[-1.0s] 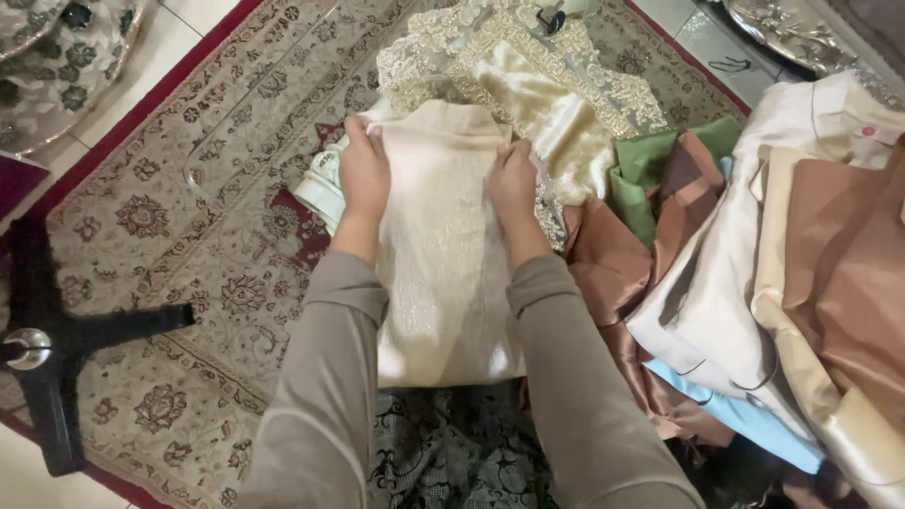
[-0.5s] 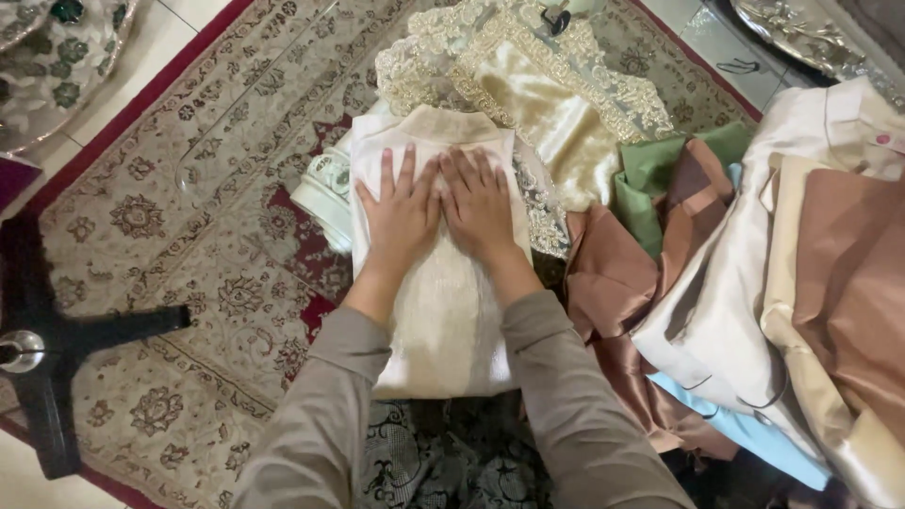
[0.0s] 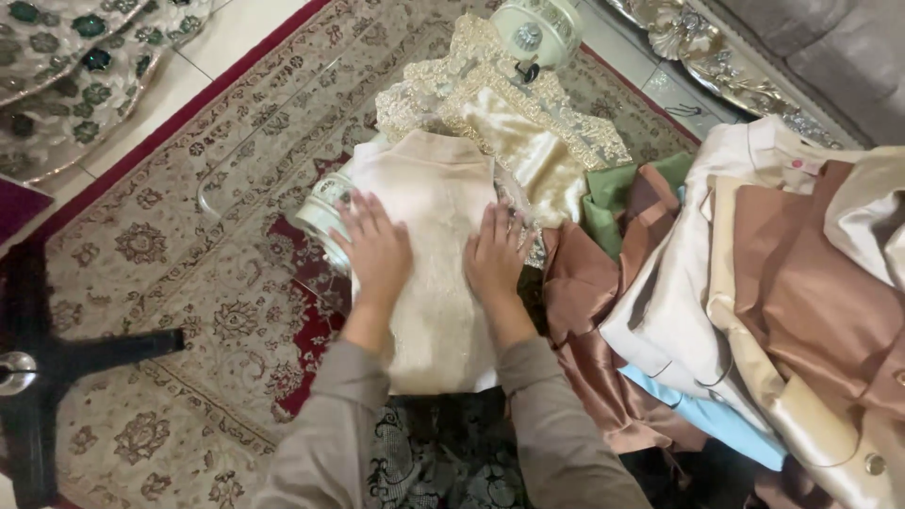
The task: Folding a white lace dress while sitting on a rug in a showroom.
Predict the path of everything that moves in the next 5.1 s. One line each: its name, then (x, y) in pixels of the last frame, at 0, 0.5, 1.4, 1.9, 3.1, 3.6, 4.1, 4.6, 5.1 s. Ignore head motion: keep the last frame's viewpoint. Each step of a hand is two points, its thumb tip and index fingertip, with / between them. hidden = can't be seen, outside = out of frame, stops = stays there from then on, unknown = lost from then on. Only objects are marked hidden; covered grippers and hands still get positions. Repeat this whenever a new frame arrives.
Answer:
folded cream-white dress: (436, 263) (436, 264) (429, 271) (440, 248) (431, 279) (432, 290) (435, 259) (397, 184) (364, 186)
left hand: (404, 222)/(377, 192) (438, 276)/(415, 242) (420, 322)/(399, 287) (414, 278)/(386, 246) (393, 291)/(374, 255) (408, 291)/(388, 256) (396, 259)/(395, 215) (350, 147)/(362, 113) (394, 191)/(383, 153)
right hand: (469, 232)/(489, 201) (475, 272)/(498, 244) (459, 321)/(484, 286) (466, 281)/(493, 246) (485, 287)/(501, 253) (460, 291)/(485, 256) (457, 274)/(496, 240) (420, 205)/(461, 176) (371, 162)/(373, 129)

